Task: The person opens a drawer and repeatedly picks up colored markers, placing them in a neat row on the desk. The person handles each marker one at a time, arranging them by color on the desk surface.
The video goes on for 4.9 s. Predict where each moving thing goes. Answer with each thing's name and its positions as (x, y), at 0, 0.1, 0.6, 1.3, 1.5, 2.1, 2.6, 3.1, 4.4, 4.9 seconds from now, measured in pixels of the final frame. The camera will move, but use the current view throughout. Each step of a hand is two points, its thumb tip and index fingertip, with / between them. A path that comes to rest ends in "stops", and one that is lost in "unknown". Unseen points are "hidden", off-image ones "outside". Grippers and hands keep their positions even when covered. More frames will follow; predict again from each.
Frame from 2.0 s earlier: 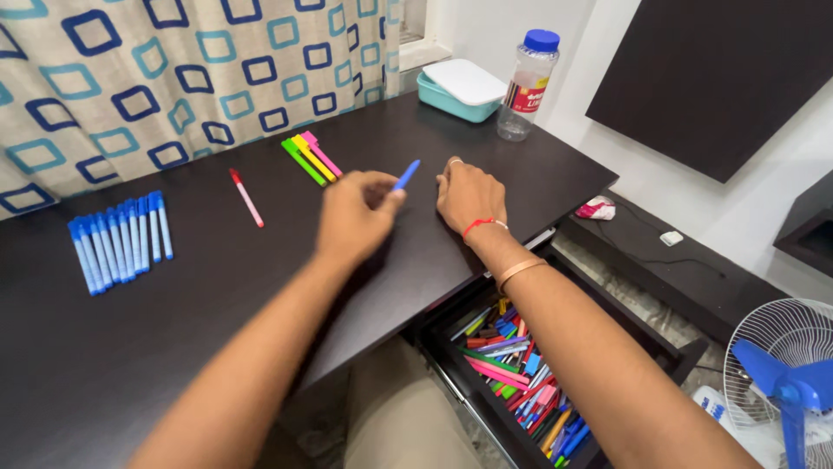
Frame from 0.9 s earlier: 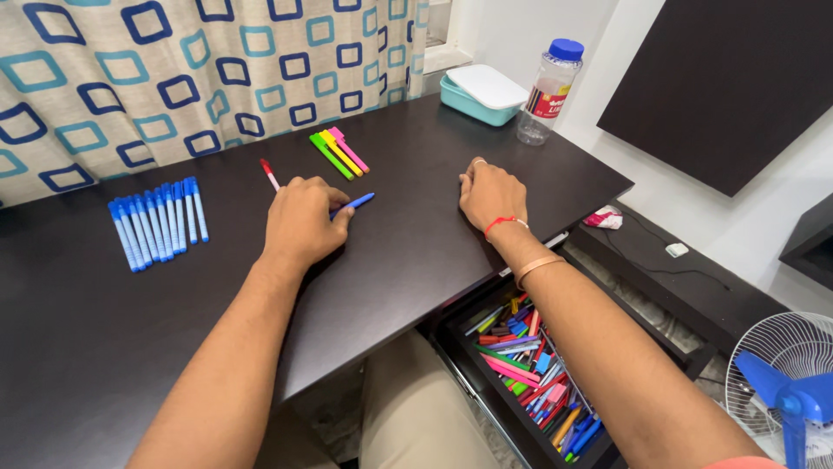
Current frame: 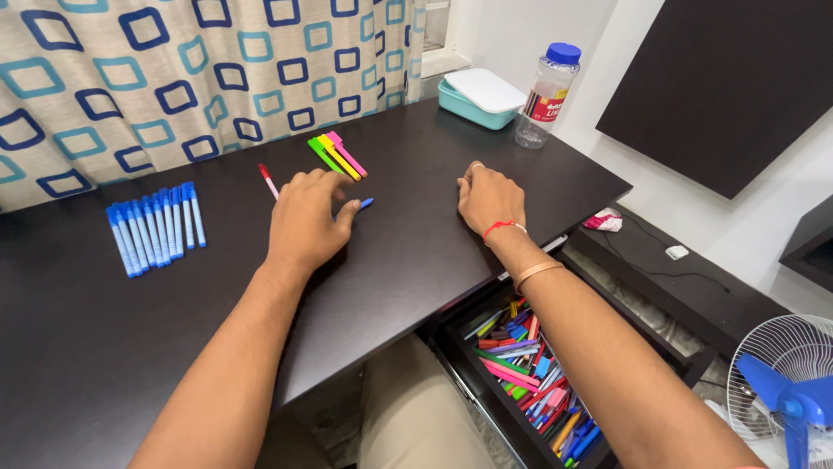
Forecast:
left hand: (355, 207)/(352, 185) (368, 204)/(362, 180) (456, 211)/(451, 197) (465, 198)/(476, 182) (459, 200)/(474, 184) (456, 199)/(471, 188) stops
right hand: (461, 181)/(471, 183) (461, 181)/(471, 183) (461, 183)/(470, 185) (473, 186)/(474, 183) (478, 184)/(476, 185) (597, 231)/(594, 235) (552, 328)/(548, 321) (516, 340)/(516, 325) (512, 353)/(510, 326) (514, 342)/(514, 332)

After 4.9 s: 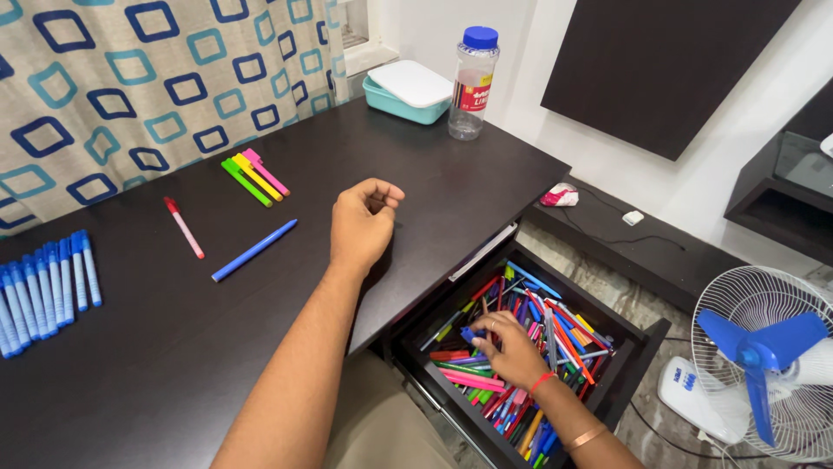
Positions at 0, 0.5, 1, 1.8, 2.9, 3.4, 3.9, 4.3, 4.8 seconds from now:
blue marker pen: (255, 250) (255, 250) (255, 250) (255, 250) (278, 230) (274, 221) (281, 220) (287, 218) (287, 216)
blue marker cap: (470, 335) (508, 286) (414, 187) (351, 177) (344, 186) (334, 188) (329, 193) (320, 198) (307, 203)
left hand: (385, 210)/(399, 198) (385, 210)/(400, 197) (376, 203)/(369, 172) (347, 185)/(321, 167) (282, 239)/(261, 228) (289, 223)/(272, 216) (294, 224)/(278, 216) (294, 223)/(278, 216) (298, 218)/(281, 205)
right hand: (474, 343)/(473, 332) (521, 288)/(511, 277) (436, 190)/(425, 190) (351, 180)/(360, 173) (351, 187)/(356, 171) (339, 189)/(337, 176) (335, 193)/(332, 180) (326, 200)/(333, 180) (331, 204)/(317, 190)

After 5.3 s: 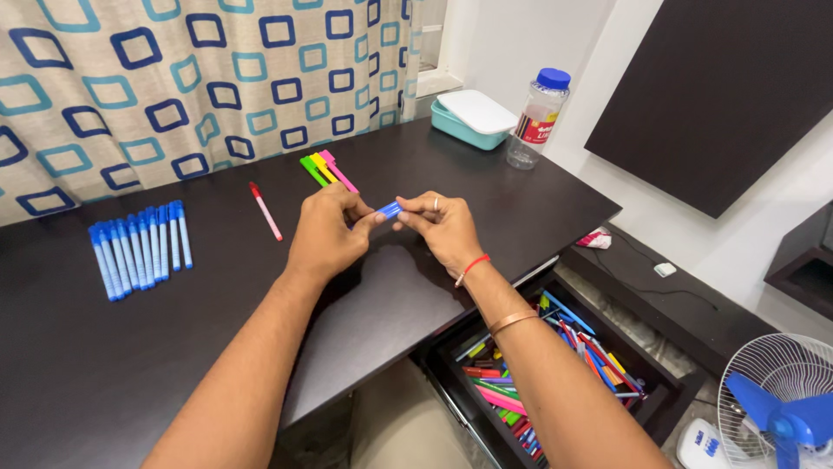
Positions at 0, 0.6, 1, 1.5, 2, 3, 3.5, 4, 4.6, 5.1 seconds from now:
blue marker pen: (372, 218) (375, 198) (361, 200) (366, 197) (388, 200) (361, 177) (356, 174) stops
blue marker cap: (389, 210) (389, 184) (339, 162) (340, 170) (368, 176) (347, 160) (342, 157) stops
left hand: (379, 218)/(365, 219) (375, 199)/(372, 195) (348, 181)/(347, 180) (355, 189)/(355, 196) (350, 193)/(353, 200) (346, 191)/(349, 196) (349, 191)/(350, 198) (349, 192)/(350, 198) (349, 192)/(350, 198) (356, 194)/(355, 201)
right hand: (401, 216)/(395, 203) (400, 212)/(407, 173) (381, 235)/(382, 223) (391, 227)/(395, 217) (405, 218)/(409, 209) (367, 192)/(372, 187) (367, 189)/(371, 183) (367, 189)/(366, 184) (383, 187)/(372, 175) (396, 206)/(400, 184)

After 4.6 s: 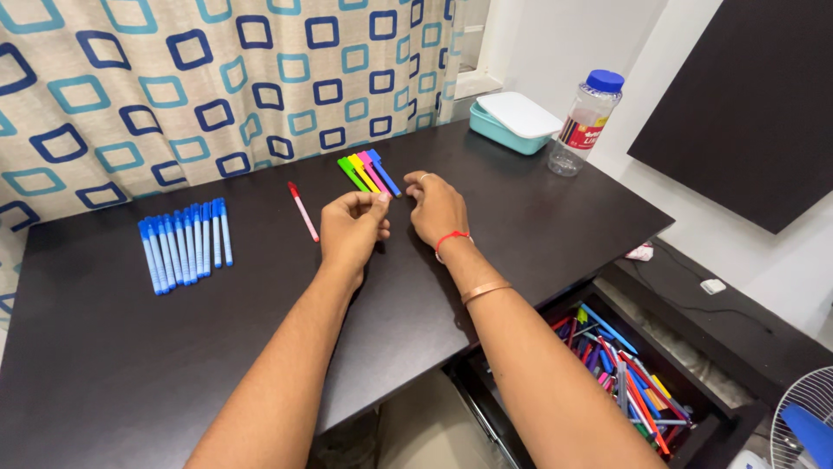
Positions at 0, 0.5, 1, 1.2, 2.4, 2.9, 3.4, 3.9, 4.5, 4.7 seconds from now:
left hand: (386, 196)/(387, 202) (393, 199)/(392, 206) (394, 203)/(383, 196) (400, 205)/(390, 199) (576, 244)/(569, 242) stops
right hand: (419, 191)/(408, 180) (432, 212)/(436, 189) (530, 235)/(533, 222) (554, 233)/(554, 222) (556, 232)/(553, 222) (600, 259)/(590, 254) (629, 361)/(624, 348) (627, 386)/(615, 366) (614, 398)/(584, 392) (615, 398)/(588, 385)

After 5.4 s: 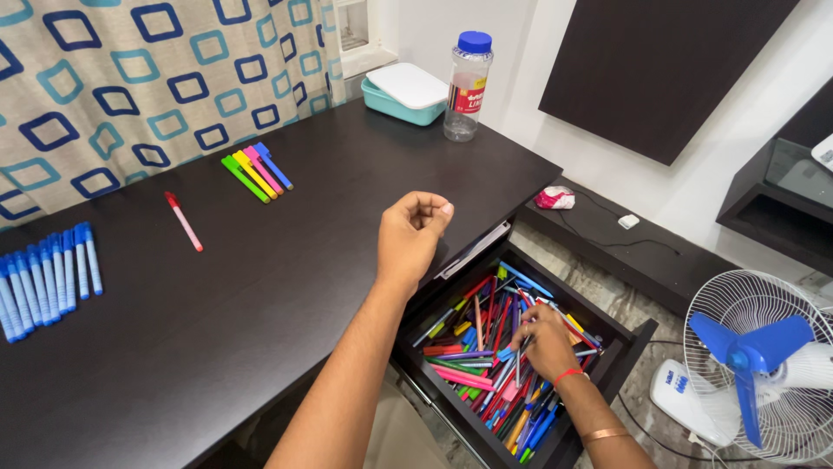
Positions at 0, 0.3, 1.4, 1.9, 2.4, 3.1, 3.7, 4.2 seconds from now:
purple marker pen: (515, 313) (515, 313) (515, 313) (515, 313) (515, 313) (510, 307) (515, 302) (532, 264)
right hand: (533, 347)/(512, 345) (537, 343)/(512, 334) (534, 344)/(510, 326) (521, 340)/(502, 330) (520, 348)/(503, 329) (509, 324)/(509, 316) (514, 324)/(521, 312) (522, 281)/(529, 270)

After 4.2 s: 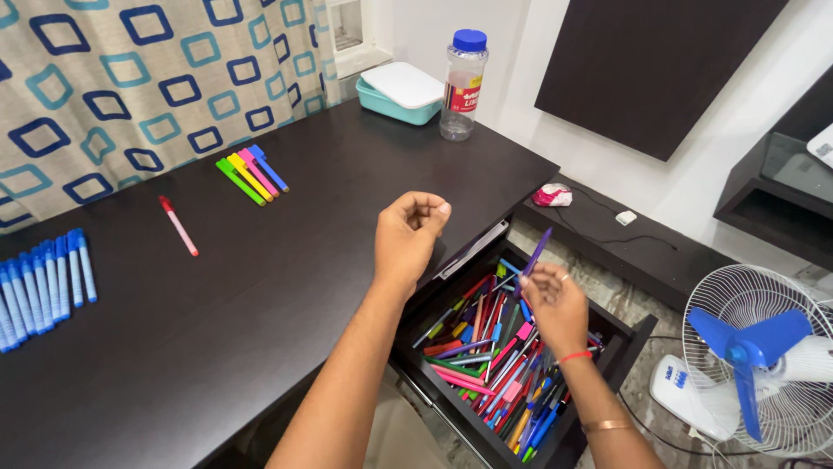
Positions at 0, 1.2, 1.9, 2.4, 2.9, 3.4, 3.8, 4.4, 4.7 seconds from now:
purple marker pen: (532, 263) (391, 179) (310, 204) (258, 242) (256, 245) (254, 245) (259, 240) stops
left hand: (448, 206)/(446, 208) (394, 185)/(402, 189) (315, 211)/(307, 208) (270, 242)/(265, 239) (275, 244)/(262, 239) (275, 245)/(260, 237) (270, 227)/(259, 211) (395, 211)/(398, 201) (406, 201)/(410, 189)
right hand: (522, 280)/(530, 270) (397, 184)/(397, 181) (411, 190)/(396, 186) (412, 191)/(395, 187) (410, 191)/(394, 187) (412, 193)/(394, 188) (412, 192)/(395, 187) (412, 187)/(399, 183) (419, 183)/(409, 178)

